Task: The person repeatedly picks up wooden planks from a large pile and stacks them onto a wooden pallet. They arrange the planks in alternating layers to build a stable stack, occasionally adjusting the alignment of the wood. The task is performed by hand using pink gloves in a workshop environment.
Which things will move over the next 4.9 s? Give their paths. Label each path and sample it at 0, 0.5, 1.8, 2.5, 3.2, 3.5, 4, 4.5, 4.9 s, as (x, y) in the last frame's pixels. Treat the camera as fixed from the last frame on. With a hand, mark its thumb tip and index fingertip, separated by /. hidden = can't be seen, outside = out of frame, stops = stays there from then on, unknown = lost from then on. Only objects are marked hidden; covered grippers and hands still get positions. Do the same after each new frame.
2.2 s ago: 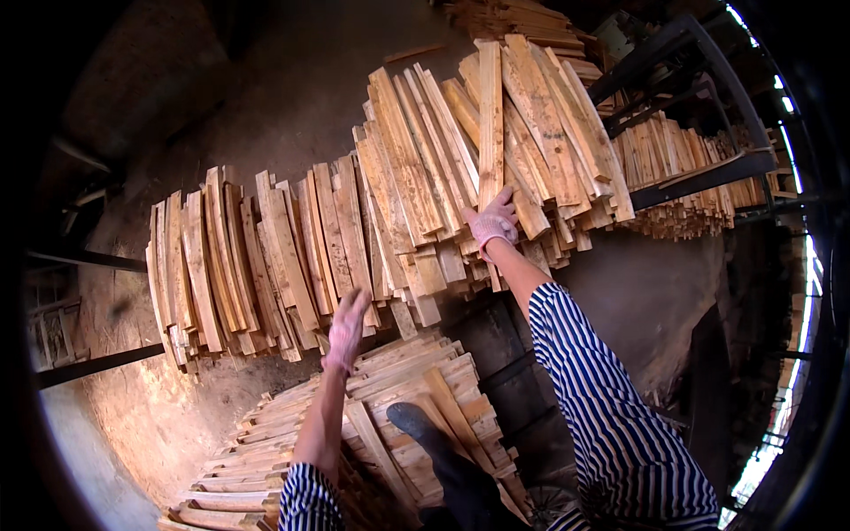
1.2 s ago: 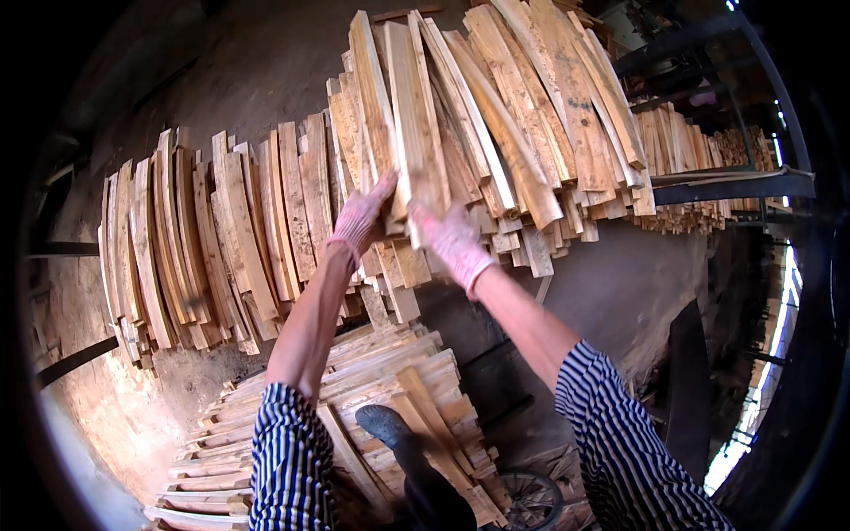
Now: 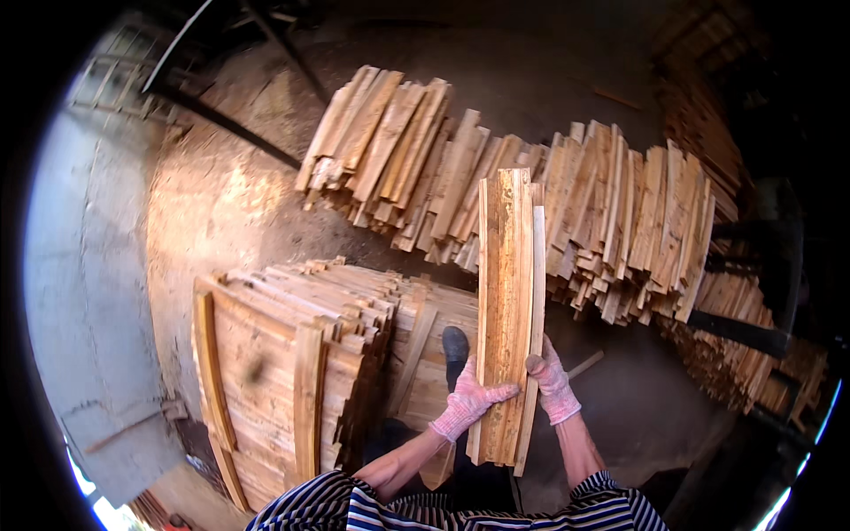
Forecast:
bundle of wooden planks: (509, 319) (171, 398) (259, 509) stops
bundle of wooden planks: hidden hidden hidden hidden (621, 205) (621, 205) (593, 202) (589, 208) (570, 237)
left hand: (518, 388)/(494, 354) (207, 492)/(176, 422) (257, 518)/(263, 508) (267, 462)/(243, 451) (427, 348)/(426, 338) (454, 310)/(447, 308) (561, 221)/(547, 215) (584, 214)/(567, 216) (555, 245)/(540, 238)
right hand: (527, 361)/(530, 331) (240, 508)/(216, 406) outside/(244, 505) (346, 472)/(355, 455) (567, 339)/(570, 343) (607, 277)/(629, 274) (593, 219)/(621, 209) (580, 227)/(611, 213) (562, 265)/(586, 261)

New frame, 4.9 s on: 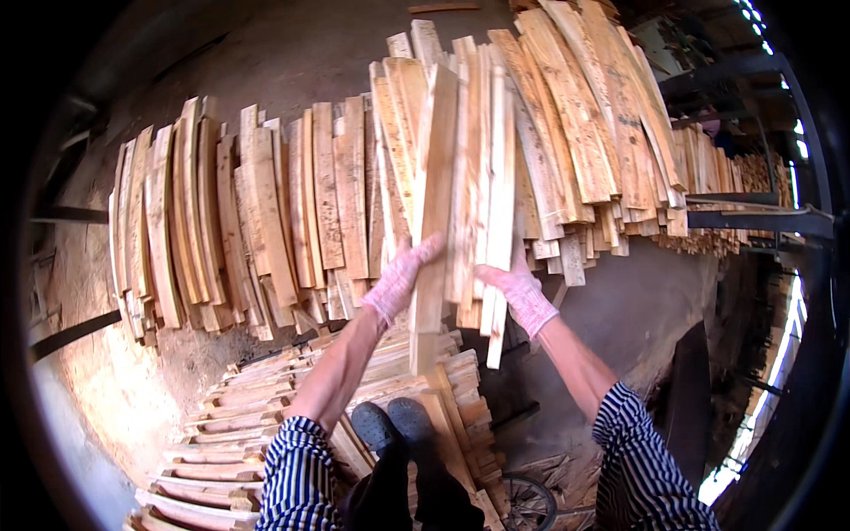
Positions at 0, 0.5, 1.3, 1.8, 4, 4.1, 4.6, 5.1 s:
bundle of wooden planks: (462, 212) (467, 325) hidden hidden outside stops
bundle of wooden planks: hidden hidden hidden hidden (500, 67) (500, 67) (500, 67) (515, 226)
left hand: (443, 236)/(415, 228) (424, 327)/(433, 329) unknown
right hand: (473, 258)/(507, 225) (510, 317)/(496, 307) unknown

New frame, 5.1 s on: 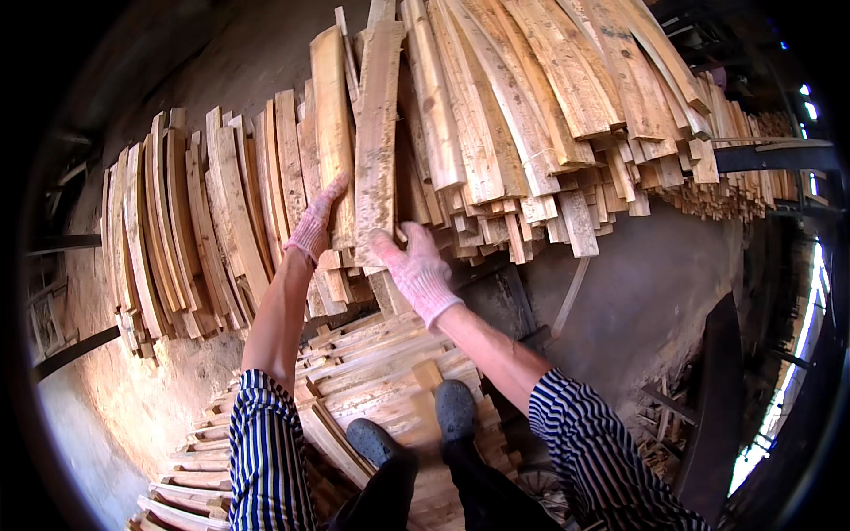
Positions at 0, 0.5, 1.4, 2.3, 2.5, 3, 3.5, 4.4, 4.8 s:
bundle of wooden planks: (361, 146) (263, 225) hidden hidden hidden hidden hidden hidden hidden
left hand: (347, 174)/(355, 181) (366, 279)/(369, 272) (392, 432)/(333, 354) unknown
right hand: (371, 232)/(406, 222) (403, 310)/(412, 270) (457, 372)/(435, 352) unknown

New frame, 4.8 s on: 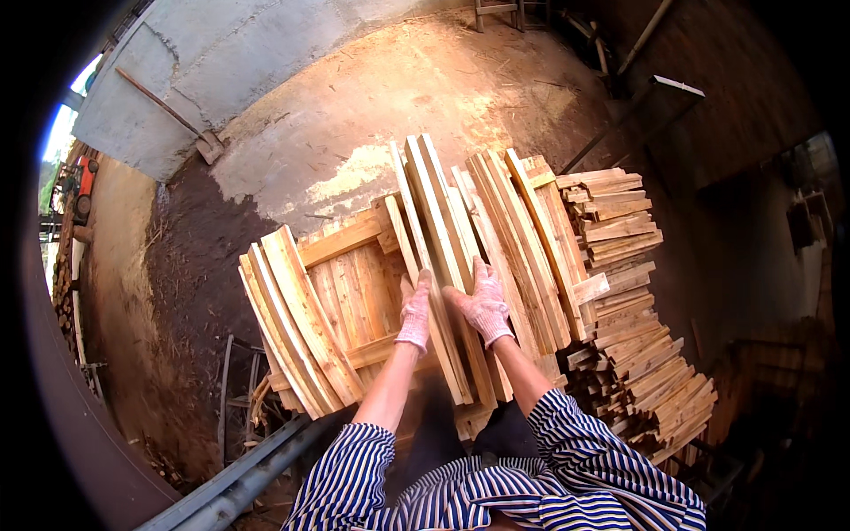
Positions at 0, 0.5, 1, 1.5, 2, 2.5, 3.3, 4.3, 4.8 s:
bundle of wooden planks: (445, 272) (459, 278) (437, 294) (437, 294) (437, 294) (437, 294) (437, 294) hidden hidden
small bunch of wooden planks: hidden (481, 272) (538, 292) (529, 333) (582, 446) (535, 472) (534, 361) (550, 244) (548, 239)
wide wooden plank: hidden hidden (404, 284) (481, 294) (496, 279) stops
wooden plank: hidden hidden hidden hidden hidden (425, 281) (508, 297) (425, 304) (431, 281)
wooden plank: hidden hidden hidden hidden hidden (389, 304) (389, 304) (389, 304) (414, 297)
left hand: (427, 271)/(405, 276) (445, 271)/(404, 246) (395, 273)/(379, 266) (484, 314)/(496, 302) (510, 297)/(483, 279) (432, 277)/(415, 273) (509, 338)/(483, 303) (434, 309)/(376, 317) (419, 288)/(396, 291)
right hand: (449, 291)/(483, 259) (489, 273)/(491, 255) (533, 313)/(549, 264) (522, 376)/(546, 311) (592, 449)/(573, 441) (552, 457)/(538, 452) (551, 353)/(540, 359) (559, 283)/(558, 262) (422, 306)/(450, 273)

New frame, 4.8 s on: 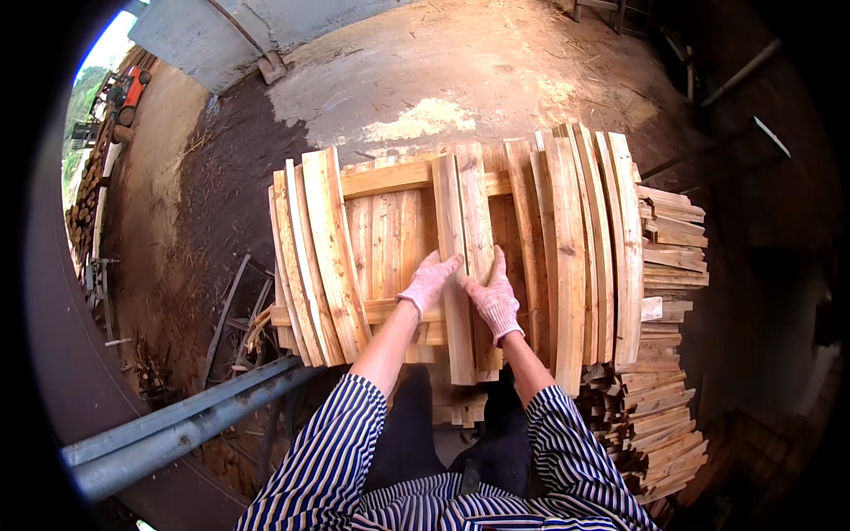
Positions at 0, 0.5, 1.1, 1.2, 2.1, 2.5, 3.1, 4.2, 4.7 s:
bundle of wooden planks: (316, 259) (316, 259) (318, 267) (323, 263) (363, 251) hidden hidden hidden hidden
wooden plank: (479, 252) (413, 243) (334, 257) stops
wooden plank: (453, 265) (401, 254) (399, 240) (399, 240) (399, 240) (399, 240) (399, 240) (374, 243) (385, 251)
pale wooden plank: hidden hidden hidden hidden (289, 255) (264, 251) (275, 240) (263, 272) (260, 275)
speckled wooden plank: hidden hidden hidden hidden (392, 253) (373, 255) stops
wooden plank: hidden hidden hidden hidden hidden (416, 228) (431, 225) (382, 241) (382, 241)
left hand: (462, 257)/(433, 253) (408, 238)/(384, 223) (297, 264)/(289, 270) (299, 264)/(290, 270) (344, 260)/(321, 244) (326, 258)/(300, 247) (323, 263)/(296, 238) (296, 282)/(272, 269) (296, 280)/(273, 267)
right hand: (462, 277)/(501, 249) (447, 263)/(483, 231) (312, 275)/(356, 245) (315, 275)/(356, 244) (380, 264)/(419, 227) (440, 257)/(479, 221) (439, 251)/(466, 220) (384, 277)/(385, 244) (398, 281)/(402, 240)

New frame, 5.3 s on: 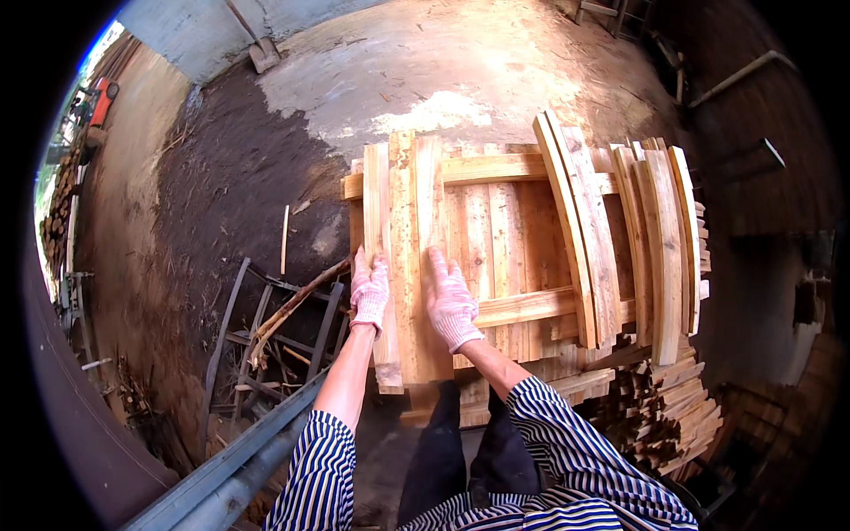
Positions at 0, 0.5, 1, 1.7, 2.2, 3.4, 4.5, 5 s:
wide wooden plank: (667, 255) (667, 255) (667, 255) (667, 255) (648, 234) (487, 255) stops
wooden plank: (595, 236) (595, 236) (595, 236) (479, 249) (459, 258) stops
wooden plank: (433, 252) (411, 260) stops
pale wooden plank: (380, 265) (359, 270) stops
speckled wooden plank: (405, 259) (386, 263) stops
wooden plank: (568, 228) (571, 213) (431, 265) stops
wooden plank: hidden hidden hidden hidden (620, 218) (583, 242) (516, 250) (516, 250)
wooden plank: hidden hidden hidden hidden hidden (630, 230) (575, 238) (548, 242)
left hand: (379, 256)/(361, 249) (361, 265)/(347, 259) (342, 268)/(328, 261) (340, 266)/(329, 258) (329, 265)/(324, 262) (336, 268)/(325, 262) (338, 275)/(329, 272) (327, 258)/(324, 253)
right hand: (424, 281)/(436, 247) (572, 241)/(569, 201) (441, 275)/(453, 238) (470, 262)/(482, 235) (631, 251)/(652, 222) (585, 249)/(593, 218) (571, 250)/(569, 229) (552, 241)/(546, 233)

